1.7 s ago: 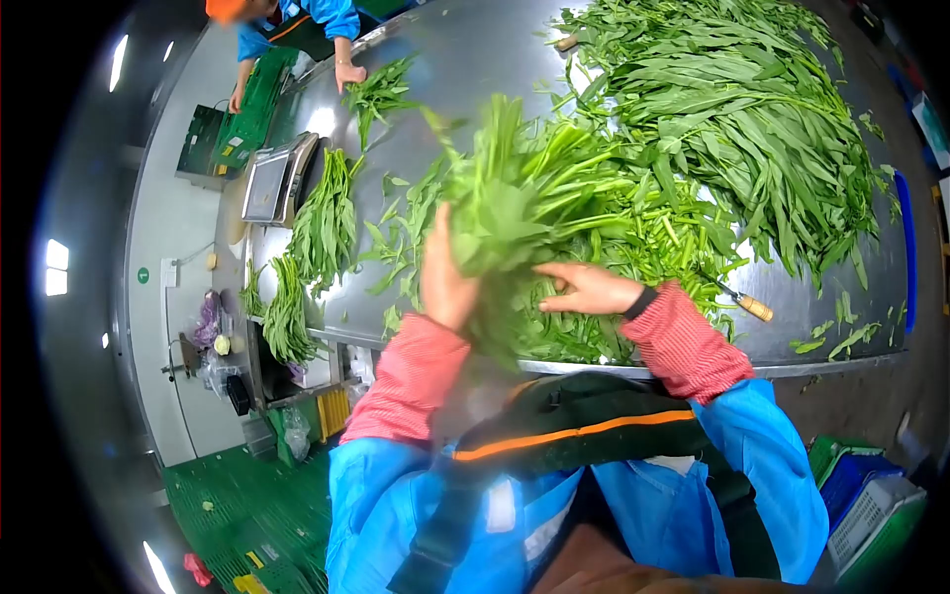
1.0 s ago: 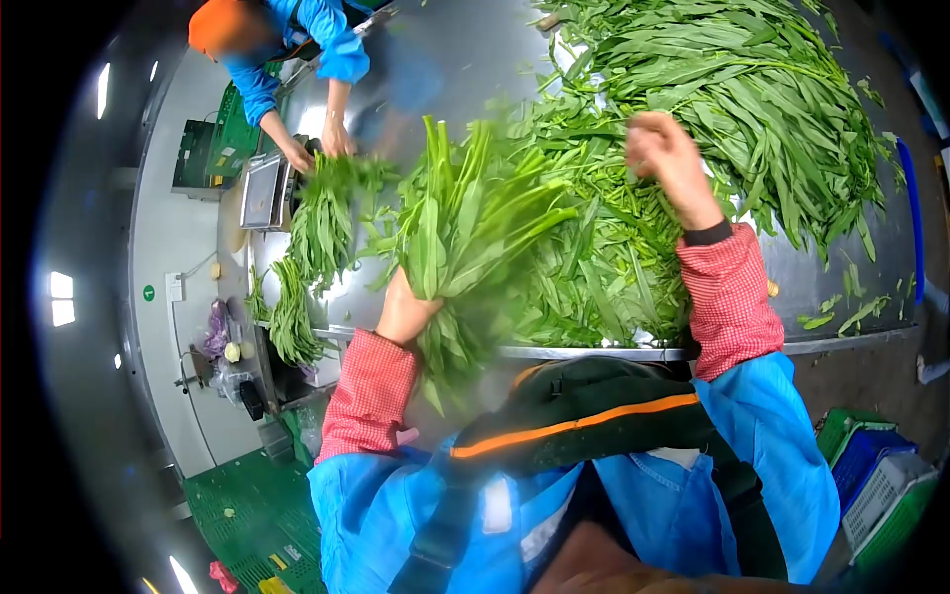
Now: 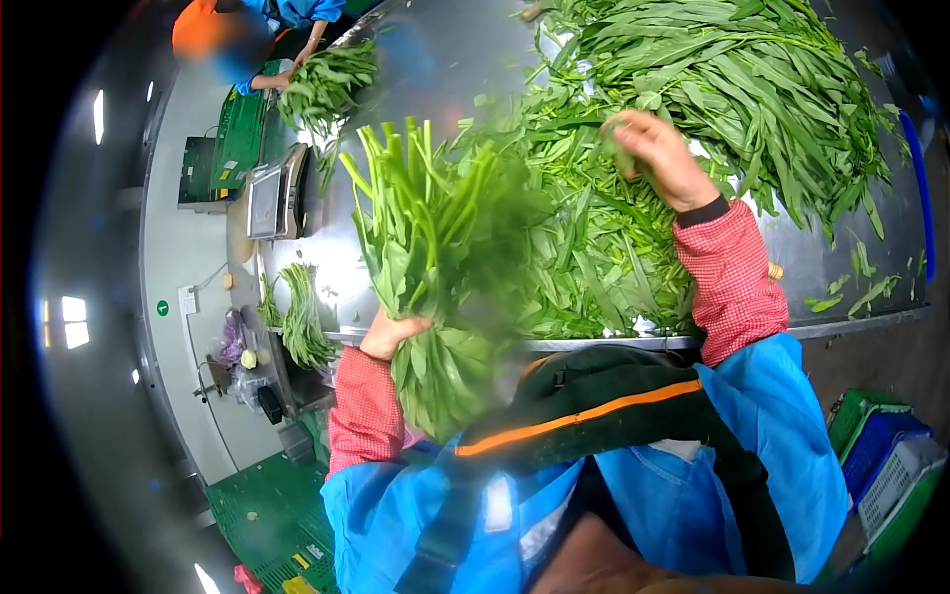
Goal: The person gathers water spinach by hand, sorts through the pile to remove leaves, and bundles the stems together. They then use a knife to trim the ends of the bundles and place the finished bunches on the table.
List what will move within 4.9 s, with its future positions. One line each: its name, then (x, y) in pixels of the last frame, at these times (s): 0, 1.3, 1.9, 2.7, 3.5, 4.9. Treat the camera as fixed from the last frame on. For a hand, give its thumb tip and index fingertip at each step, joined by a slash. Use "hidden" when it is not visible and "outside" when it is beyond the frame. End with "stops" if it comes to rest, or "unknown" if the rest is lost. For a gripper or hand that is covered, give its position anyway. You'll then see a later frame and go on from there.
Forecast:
bunch of water spinach: (430, 264) (457, 244) (441, 248) (466, 272) (481, 260) (477, 238)
left hand: (427, 324)/(428, 281) (388, 294)/(405, 246) (379, 299)/(387, 252) (418, 293)/(439, 258) (419, 298)/(431, 248) (454, 288)/(421, 244)
right hand: (610, 132)/(595, 124) (566, 152)/(554, 144) (560, 165)/(557, 129) (513, 150)/(507, 131) (569, 161)/(573, 158) (548, 201)/(560, 212)

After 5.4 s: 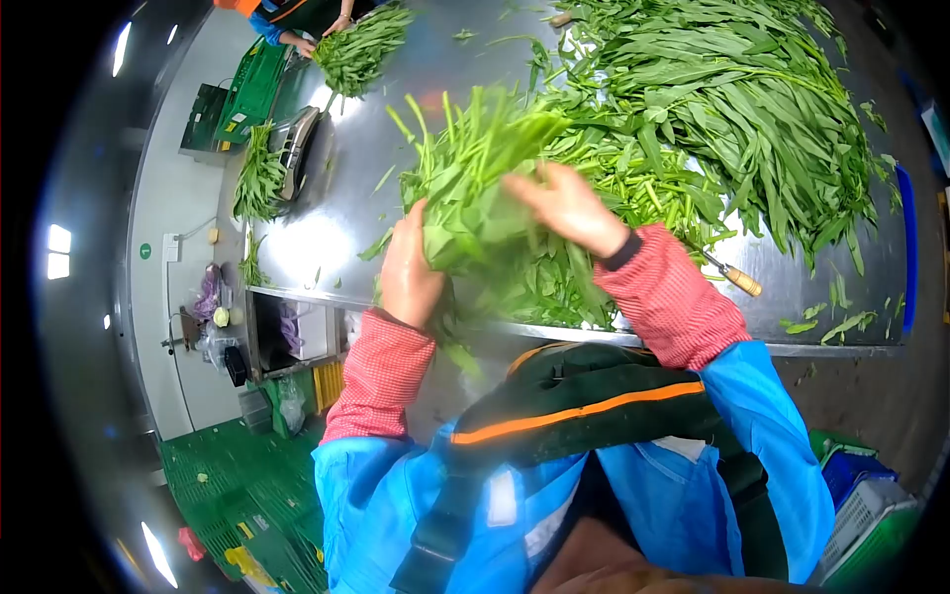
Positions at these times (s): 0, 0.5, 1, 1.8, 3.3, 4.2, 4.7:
bunch of water spinach: (472, 205) (438, 222) (420, 235) (420, 244) (382, 274) (375, 265) (388, 251)
left hand: (441, 246)/(423, 199) (415, 250)/(396, 215) (405, 286)/(409, 254) (406, 295)/(411, 256) (367, 323)/(381, 283) (374, 319)/(389, 278) (388, 313)/(405, 270)
right hand: (506, 178)/(514, 179) (602, 146)/(599, 148) (507, 134)/(512, 123) (521, 134)/(524, 135) (446, 200)/(468, 192) (544, 155)/(548, 172) (501, 192)/(495, 200)

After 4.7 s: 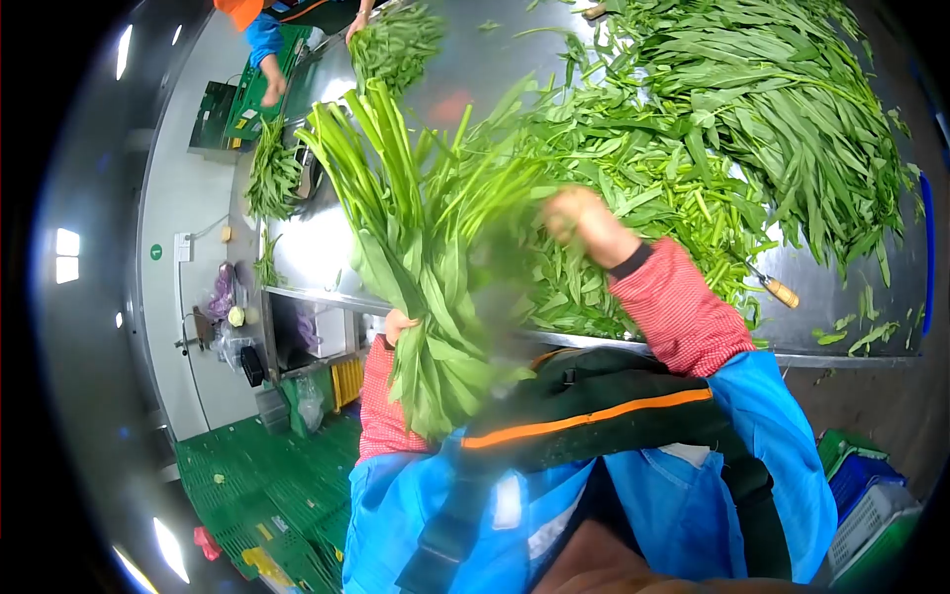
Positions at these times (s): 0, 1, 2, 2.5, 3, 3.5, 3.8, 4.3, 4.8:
bunch of water spinach: (423, 260) (410, 237) (345, 124) (370, 152) stops
bunch of water spinach: hidden hidden hidden hidden hidden hidden hidden (789, 32) (817, 15)
left hand: (428, 330)/(443, 281) (376, 269)/(379, 240) (348, 149)/(330, 134) (346, 146)/(327, 154) (416, 188)/(402, 155) (646, 274)/(649, 241) (688, 255)/(690, 232) (722, 218)/(722, 201) (723, 220)/(724, 202)
right hand: (551, 200)/(545, 209) (539, 137)/(530, 147) (486, 196)/(489, 198) (473, 191)/(474, 181) (485, 227)/(496, 196) (832, 111)/(837, 107) (880, 77)/(889, 72) (841, 70)/(843, 50) (857, 38)/(854, 17)

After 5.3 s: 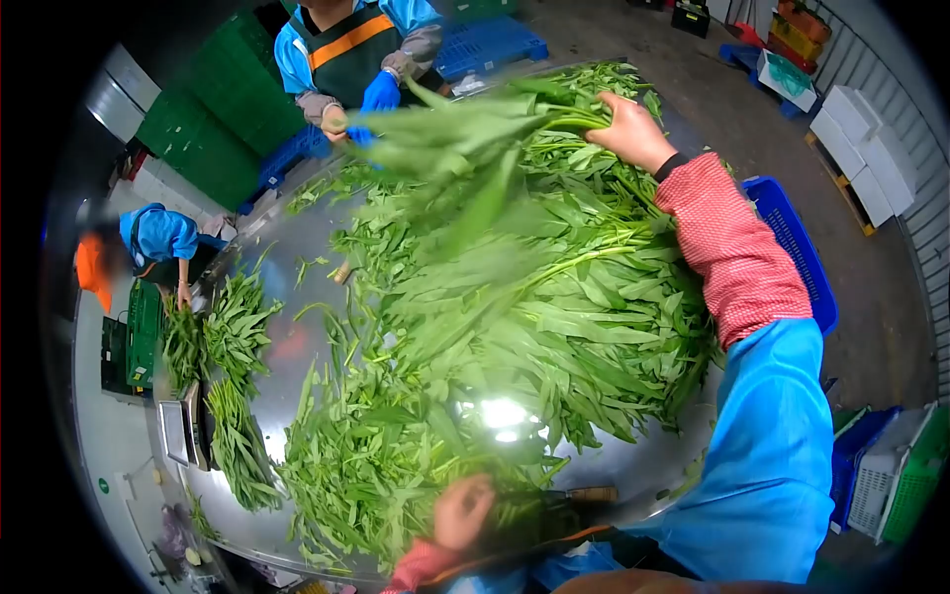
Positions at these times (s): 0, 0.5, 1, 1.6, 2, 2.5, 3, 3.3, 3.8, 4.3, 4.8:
bunch of water spinach: (482, 137) (508, 150) (505, 148) (490, 243) (484, 253) (457, 253) (436, 349) (461, 347) (426, 363) (391, 385) (318, 480)
left hand: (487, 494)/(485, 478) (478, 477)/(475, 465) (475, 469)/(473, 462) (480, 481)/(476, 468) (486, 502)/(481, 486) (497, 493)/(497, 466) (454, 370)/(515, 349) (437, 366)/(495, 353) (376, 401)/(434, 389) (377, 435)/(418, 411) (364, 544)/(381, 517)
right hand: (586, 133)/(595, 95) (587, 141)/(592, 127) (588, 132)/(595, 112) (587, 252)/(582, 192) (583, 247)/(569, 202) (537, 246)/(559, 217) (478, 408)/(493, 382) (509, 342)/(544, 313) (587, 251)/(591, 237) (406, 508)/(410, 434) (402, 544)/(389, 522)

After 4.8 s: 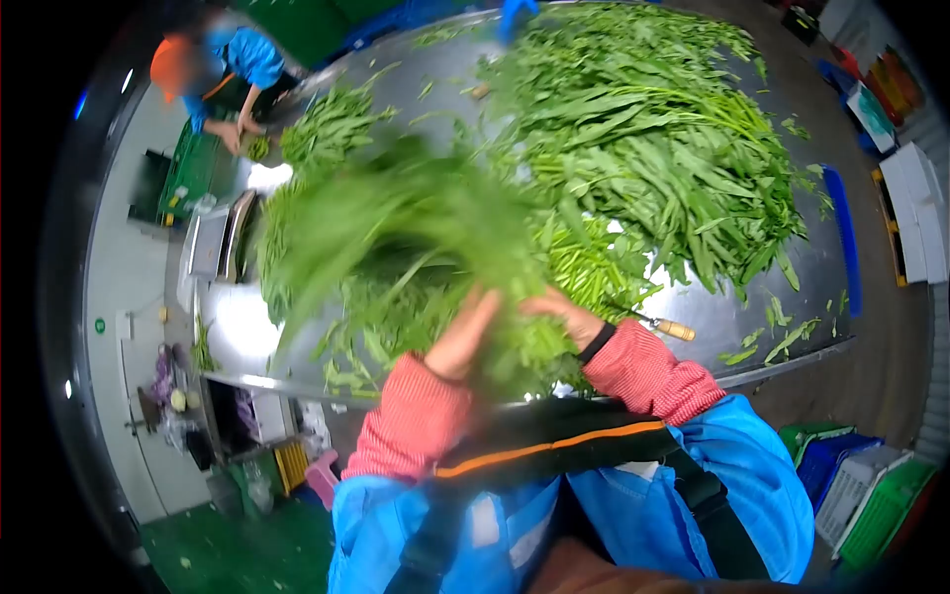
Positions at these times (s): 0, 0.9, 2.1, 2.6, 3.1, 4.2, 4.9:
bunch of water spinach: (430, 238) (430, 281) (484, 277) (419, 298) (417, 304) (408, 269) (377, 288)
curved knife with wooden handle: (658, 324) (676, 332) (543, 282) (680, 343) (654, 309) stops
left hand: (491, 291)/(504, 277) (472, 288)/(455, 263) (512, 293)/(485, 267) (418, 249)/(419, 213) (364, 194)/(363, 180) (353, 321)/(364, 270) (358, 342)/(333, 303)
right hand: (524, 306)/(504, 291) (610, 301)/(619, 289) (545, 286)/(547, 287) (610, 332)/(632, 293) (404, 308)/(391, 255) (513, 240)/(529, 206) (512, 208)/(514, 192)

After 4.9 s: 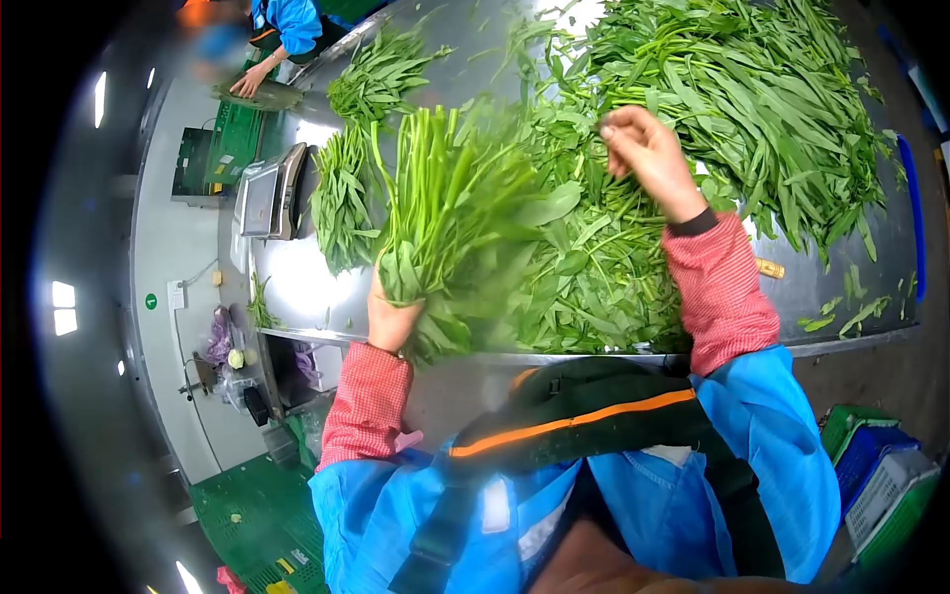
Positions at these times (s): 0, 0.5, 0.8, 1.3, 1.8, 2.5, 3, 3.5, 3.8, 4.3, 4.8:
bunch of water spinach: (445, 230) (471, 249) (475, 233) (470, 228) (443, 258) (412, 282) (404, 310) (401, 307) (374, 302) (379, 301) (369, 288)
left hand: (424, 290)/(396, 248) (443, 318)/(428, 266) (439, 307)/(422, 256) (422, 291)/(406, 245) (424, 319)/(419, 279) (403, 351)/(423, 320) (391, 380)/(423, 331) (394, 379)/(431, 331) (371, 380)/(407, 336) (380, 373)/(415, 334) (373, 366)/(408, 313)
right hand: (600, 139)/(599, 123) (597, 120)/(577, 108) (536, 228)/(536, 193) (527, 225)/(512, 195) (525, 187)/(508, 151) (526, 172)/(520, 164) (521, 135)/(520, 132) (520, 168)/(516, 168) (536, 210)/(529, 219) (528, 183)/(535, 193) (513, 246)/(508, 263)

